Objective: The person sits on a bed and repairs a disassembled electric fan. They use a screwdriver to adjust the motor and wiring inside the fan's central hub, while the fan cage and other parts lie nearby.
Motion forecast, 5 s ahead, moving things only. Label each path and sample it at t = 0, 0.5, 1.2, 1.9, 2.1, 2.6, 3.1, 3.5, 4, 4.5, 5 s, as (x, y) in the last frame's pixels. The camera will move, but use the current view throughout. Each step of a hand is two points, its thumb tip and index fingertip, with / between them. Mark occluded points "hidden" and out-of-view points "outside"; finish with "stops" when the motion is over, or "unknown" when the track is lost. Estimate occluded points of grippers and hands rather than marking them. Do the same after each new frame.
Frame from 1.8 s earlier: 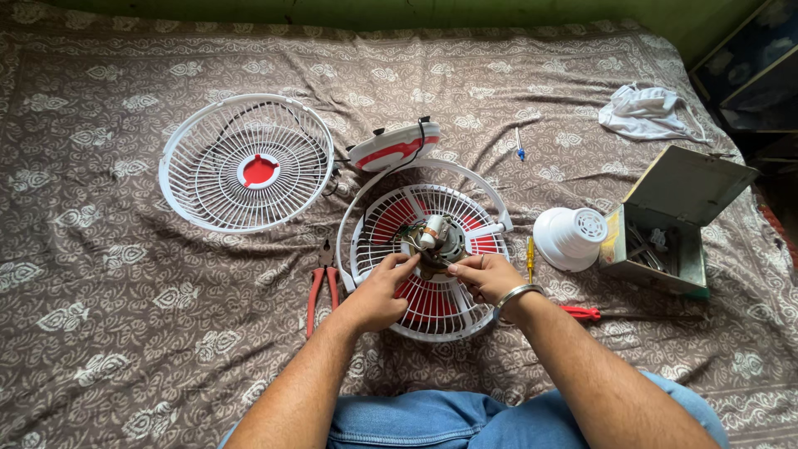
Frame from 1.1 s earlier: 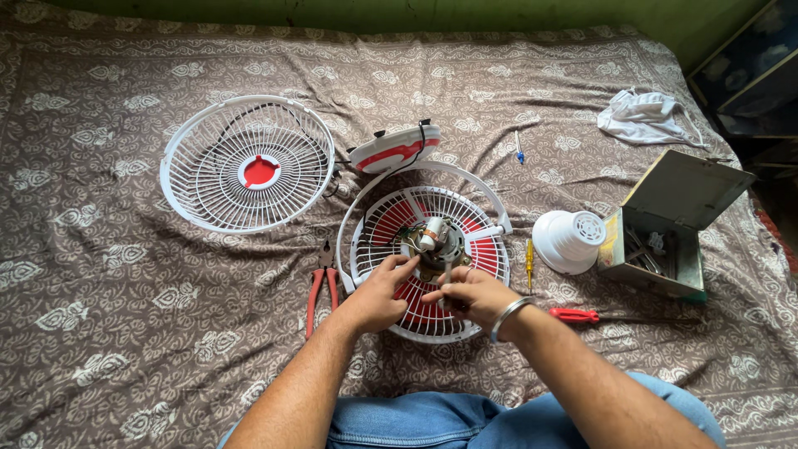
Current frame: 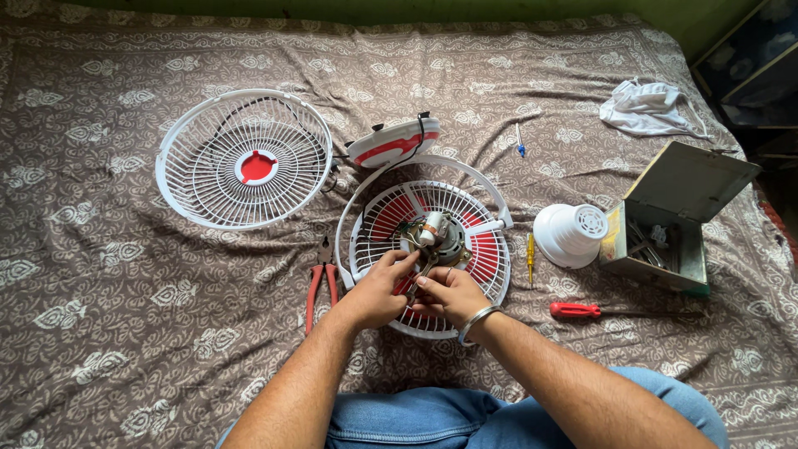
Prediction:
small metal wrench: (420, 279) (417, 276) (416, 276) (417, 276) (417, 276) (421, 281) (433, 282) (438, 277) (459, 257) (462, 249) (461, 239)
right hand: (422, 278)/(419, 285) (421, 272)/(417, 282) (419, 272)/(416, 281) (421, 269)/(418, 276) (422, 270)/(417, 275) (426, 274)/(417, 281) (433, 274)/(425, 283) (437, 272)/(424, 280) (460, 256)/(462, 259) (460, 249)/(462, 250) (459, 240)/(461, 236)

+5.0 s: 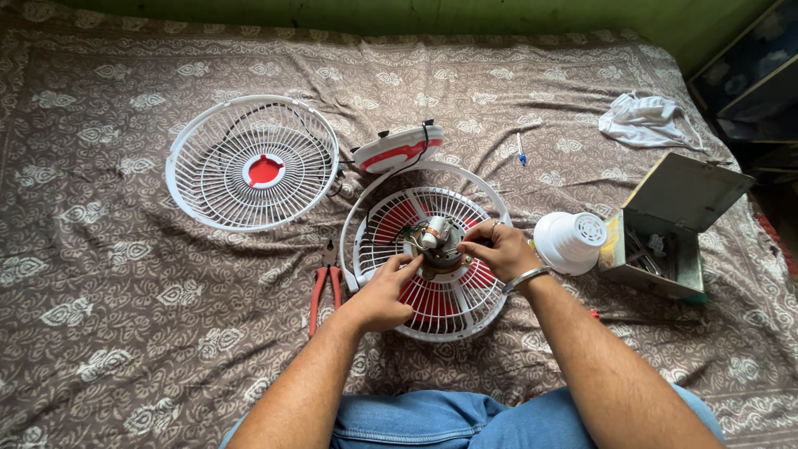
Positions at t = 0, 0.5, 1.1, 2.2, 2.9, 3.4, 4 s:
small metal wrench: (464, 246) (449, 274) (462, 260) (463, 257) (429, 265) (431, 268) (438, 266)
left hand: (402, 308)/(420, 255) (403, 307)/(419, 255) (403, 307)/(420, 255) (434, 269)/(405, 269) (416, 266)/(410, 260) (427, 267)/(424, 265) (434, 270)/(431, 263)
right hand: (461, 246)/(464, 242) (451, 279)/(452, 285) (462, 261)/(462, 259) (464, 255)/(463, 256) (427, 271)/(427, 274) (428, 274)/(424, 275) (435, 271)/(432, 275)

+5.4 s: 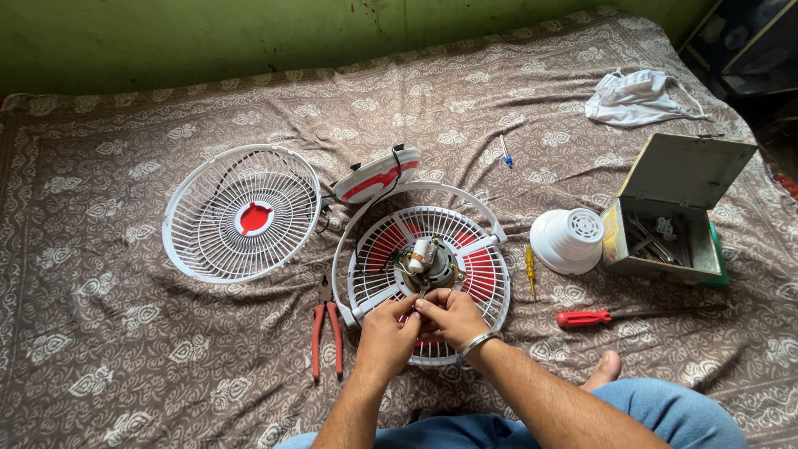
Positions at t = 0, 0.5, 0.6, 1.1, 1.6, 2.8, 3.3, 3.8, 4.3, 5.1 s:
small metal wrench: (418, 301) (434, 293) (438, 289) (454, 281) (455, 280) (449, 282) (449, 278) (449, 285) (419, 296) (416, 302)
left hand: (417, 312)/(417, 295) (420, 314)/(417, 295) (420, 314)/(417, 295) (424, 316)/(418, 286) (437, 327)/(418, 281) (440, 332)/(417, 287) (443, 334)/(419, 284) (440, 332)/(418, 284) (417, 298)/(427, 293) (412, 303)/(411, 294)
right hand: (421, 300)/(417, 306) (442, 291)/(437, 299) (441, 287)/(439, 291) (450, 281)/(453, 280) (448, 282)/(451, 280) (443, 283)/(447, 280) (443, 277)/(445, 270) (457, 280)/(450, 284) (426, 298)/(418, 301) (418, 307)/(412, 310)

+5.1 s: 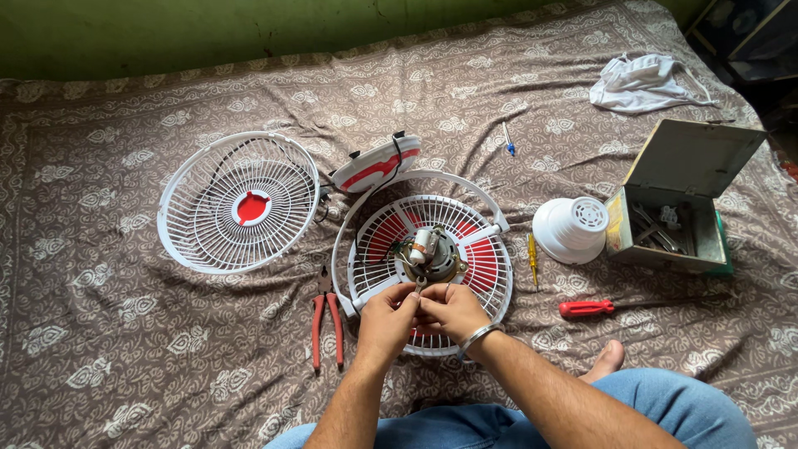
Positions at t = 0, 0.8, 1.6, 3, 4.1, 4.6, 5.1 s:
small metal wrench: (418, 293) (415, 294) (432, 296) (433, 292) (436, 287) (436, 288) (445, 275)
left hand: (413, 294)/(412, 285) (412, 302)/(408, 286) (427, 308)/(420, 292) (420, 299)/(413, 286) stops
right hand: (419, 298)/(413, 302) (419, 291)/(415, 297) (431, 288)/(429, 297) (435, 288)/(432, 292) (440, 284)/(440, 287) (437, 286)/(436, 290) (445, 273)/(445, 274)

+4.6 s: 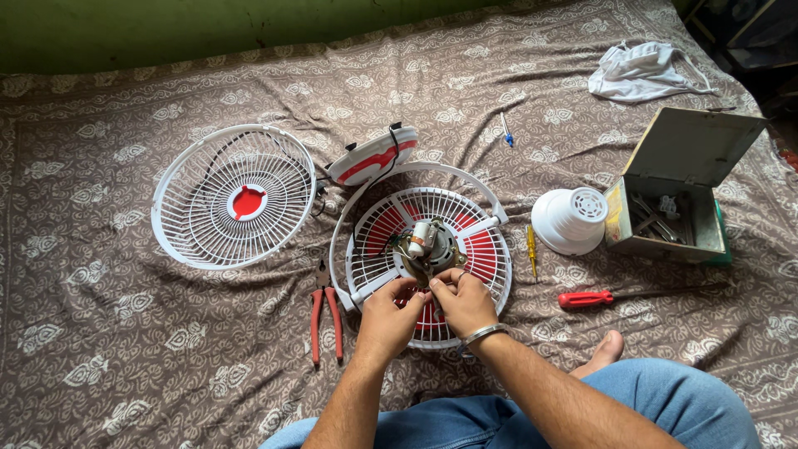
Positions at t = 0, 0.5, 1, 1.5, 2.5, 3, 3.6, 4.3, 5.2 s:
small metal wrench: (434, 282) (443, 269) (446, 272) (444, 272) (440, 264) (439, 257) (439, 256) (440, 257) (433, 282)
right hand: (435, 280)/(434, 284) (443, 267)/(443, 268) (451, 268)/(452, 271) (445, 271)/(446, 274) (438, 269)/(451, 262) (429, 267)/(444, 257) (427, 269)/(440, 252) (430, 271)/(441, 251) (439, 288)/(428, 290)

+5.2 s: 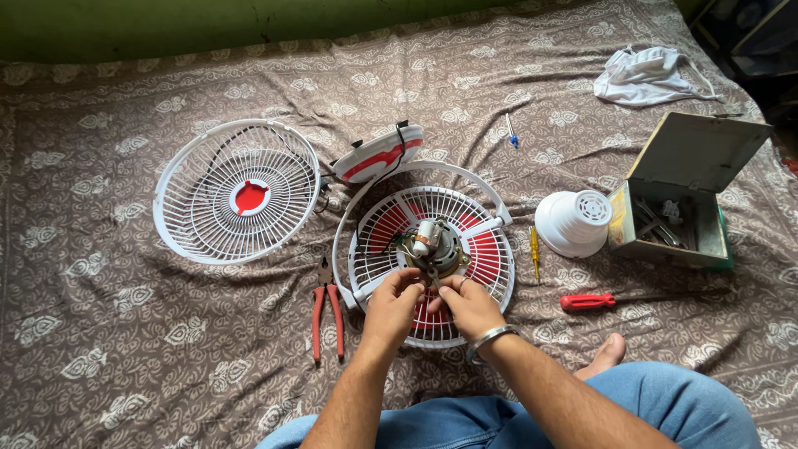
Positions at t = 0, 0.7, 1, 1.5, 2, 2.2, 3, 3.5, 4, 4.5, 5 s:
small metal wrench: (435, 281) (440, 272) (448, 265) (444, 270) (468, 259) (531, 235) (475, 256) (458, 258) (443, 269) (451, 261) (453, 267)
yellow tester screwdriver: (534, 251) (534, 251) (534, 251) (534, 251) (534, 251) (530, 240) (404, 275) (365, 271) (371, 264) (377, 263) (385, 261)
left hand: (419, 286)/(420, 272) (423, 289)/(424, 275) (422, 289)/(422, 274) (405, 279)/(404, 265) (396, 275)/(395, 262) (393, 273)/(390, 260) (414, 262)/(422, 251) (373, 265)/(365, 256) (372, 262)/(360, 253) (378, 263)/(368, 251) (389, 264)/(380, 251)
right hand: (441, 286)/(430, 288) (449, 274)/(445, 274) (454, 264)/(455, 263) (450, 275)/(447, 272) (458, 259)/(471, 261) (523, 242)/(536, 246) (444, 278)/(467, 279) (466, 259)/(460, 261) (450, 279)/(446, 275) (458, 262)/(458, 259) (466, 273)/(461, 267)

